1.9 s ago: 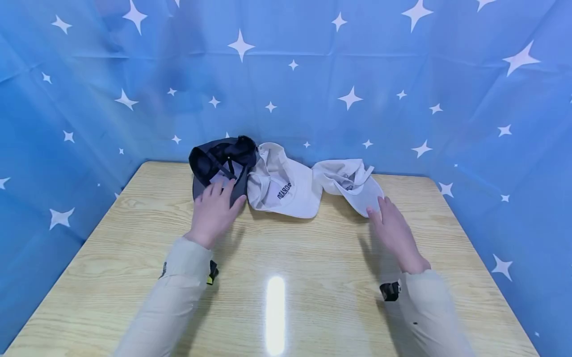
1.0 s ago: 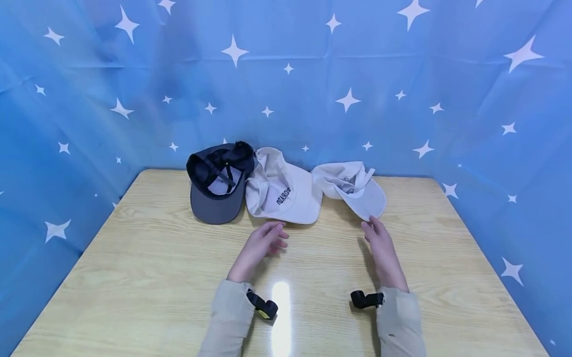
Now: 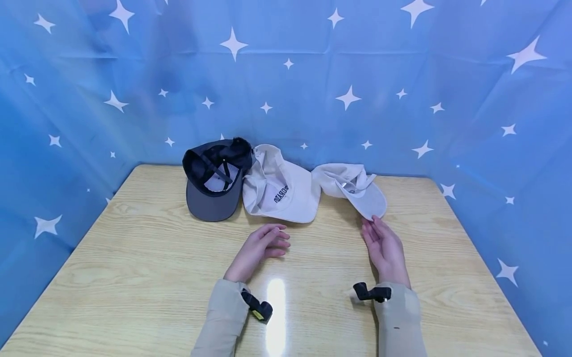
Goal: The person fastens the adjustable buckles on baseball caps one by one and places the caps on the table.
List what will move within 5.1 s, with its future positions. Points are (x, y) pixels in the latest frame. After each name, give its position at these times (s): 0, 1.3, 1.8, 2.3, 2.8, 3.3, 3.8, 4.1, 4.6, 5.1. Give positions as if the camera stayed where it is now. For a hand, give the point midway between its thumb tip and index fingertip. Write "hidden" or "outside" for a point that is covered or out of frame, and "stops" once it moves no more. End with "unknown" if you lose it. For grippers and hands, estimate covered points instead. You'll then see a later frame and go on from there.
white baseball cap with metal buckle: (351, 187) (360, 191) (345, 183) (299, 190) (291, 196) (294, 194) (301, 187) (302, 186) (301, 200) (298, 222)
left hand: (288, 229) (289, 230) (292, 231) (291, 238) (288, 242) (287, 237) (287, 234) (288, 230) (279, 217) (269, 210)
right hand: (381, 217) (370, 219) (352, 215) (319, 230) (328, 219) (341, 213) (343, 217) (342, 217) (347, 218) (343, 216)

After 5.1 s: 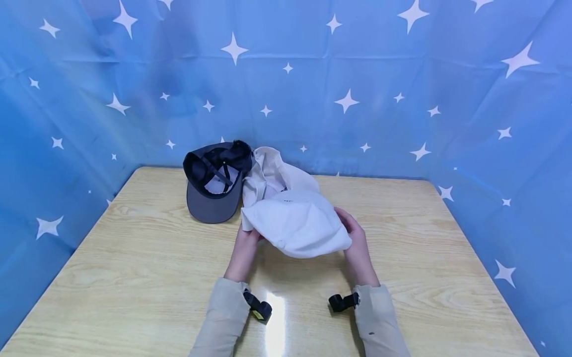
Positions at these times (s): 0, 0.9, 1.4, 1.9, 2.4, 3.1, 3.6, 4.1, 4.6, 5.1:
white baseball cap with metal buckle: (298, 223) (294, 201) (296, 209) (300, 210) (305, 215) (305, 215) (300, 210) (297, 209) (300, 210) (303, 216)
left hand: (268, 211) (267, 212) (275, 220) (273, 217) (301, 241) (309, 245) (293, 227) (289, 225) (303, 240) (319, 260)

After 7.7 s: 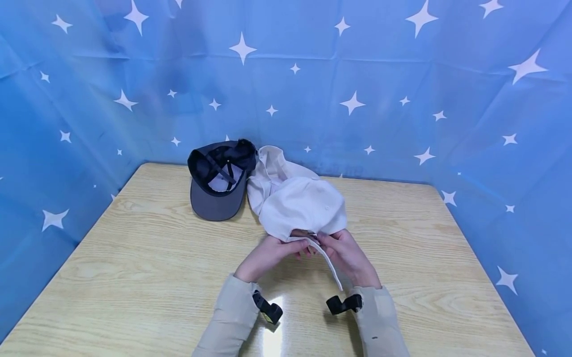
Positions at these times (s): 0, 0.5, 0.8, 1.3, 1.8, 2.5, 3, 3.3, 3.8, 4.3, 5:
white baseball cap with metal buckle: (302, 206) (301, 203) (298, 197) (295, 195) (297, 195) (297, 195) (295, 195) stops
left hand: (317, 241) (311, 241) (304, 237) (293, 229) (290, 227) (311, 232) (317, 234) (316, 237) (311, 233) stops
right hand: (324, 233) (323, 234) (322, 236) (331, 231) (337, 225) (334, 227) (330, 228) (330, 228) (333, 223) (331, 226) (321, 227)

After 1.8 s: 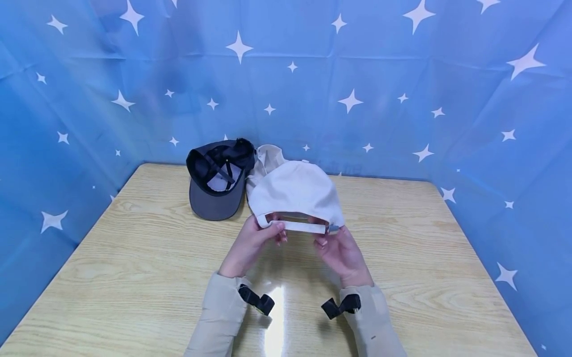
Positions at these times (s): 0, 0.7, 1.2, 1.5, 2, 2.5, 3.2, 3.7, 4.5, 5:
left hand: (288, 226) (309, 231) (315, 233) (314, 235) (310, 232) stops
right hand: (336, 223) (333, 225) (329, 227) (329, 226) (332, 222) (329, 225) (320, 225) stops

